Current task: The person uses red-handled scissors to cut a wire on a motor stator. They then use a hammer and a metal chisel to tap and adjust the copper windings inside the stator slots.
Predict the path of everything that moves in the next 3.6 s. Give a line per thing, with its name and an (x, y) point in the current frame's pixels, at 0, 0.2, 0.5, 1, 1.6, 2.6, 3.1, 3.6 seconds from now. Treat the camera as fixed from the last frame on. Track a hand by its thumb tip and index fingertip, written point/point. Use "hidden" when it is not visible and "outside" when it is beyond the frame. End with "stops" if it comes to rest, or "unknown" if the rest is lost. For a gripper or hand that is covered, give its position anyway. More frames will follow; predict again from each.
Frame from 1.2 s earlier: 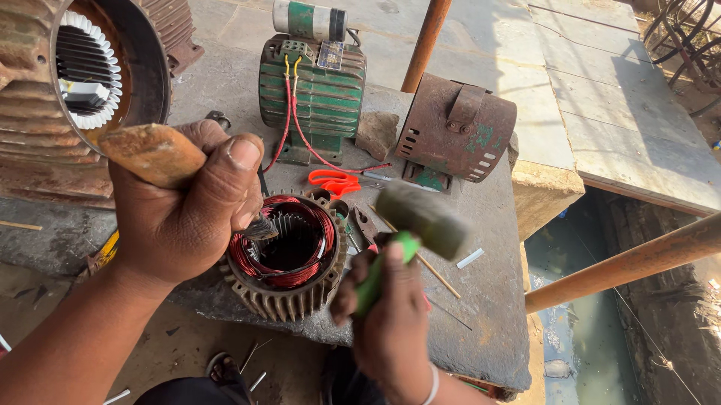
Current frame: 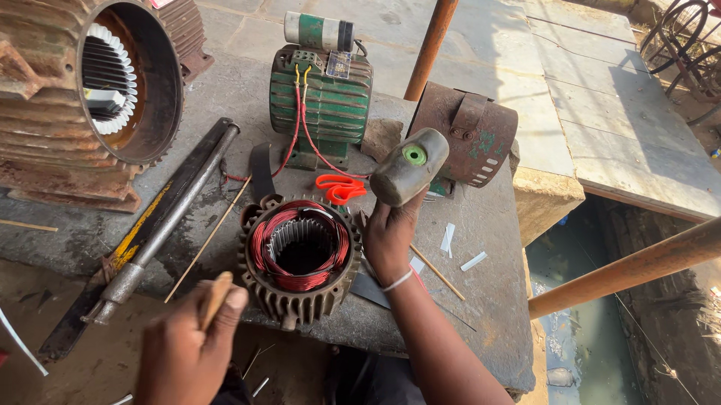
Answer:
green-handled hammer: (406, 178) (439, 208) (445, 245) (425, 256) (355, 221) (484, 214) (459, 241) (460, 246)
wooden-handled chisel with black taped tip: (210, 313) (114, 321) (244, 166) (264, 175) (250, 186) (255, 185) (206, 202) (264, 174)
left hand: (238, 290)/(234, 291) (161, 247)/(177, 256) (257, 129)/(256, 168) (294, 149)/(281, 165) (289, 158)/(278, 190) (299, 172)/(297, 182) (160, 145)/(164, 194) (300, 145)/(287, 176)
right hand: (388, 192)/(412, 174) (412, 221)/(399, 226) (444, 264)/(415, 258) (429, 276)/(397, 269) (364, 241)/(354, 255) (461, 228)/(444, 218) (446, 266)/(432, 241) (446, 268)/(431, 250)

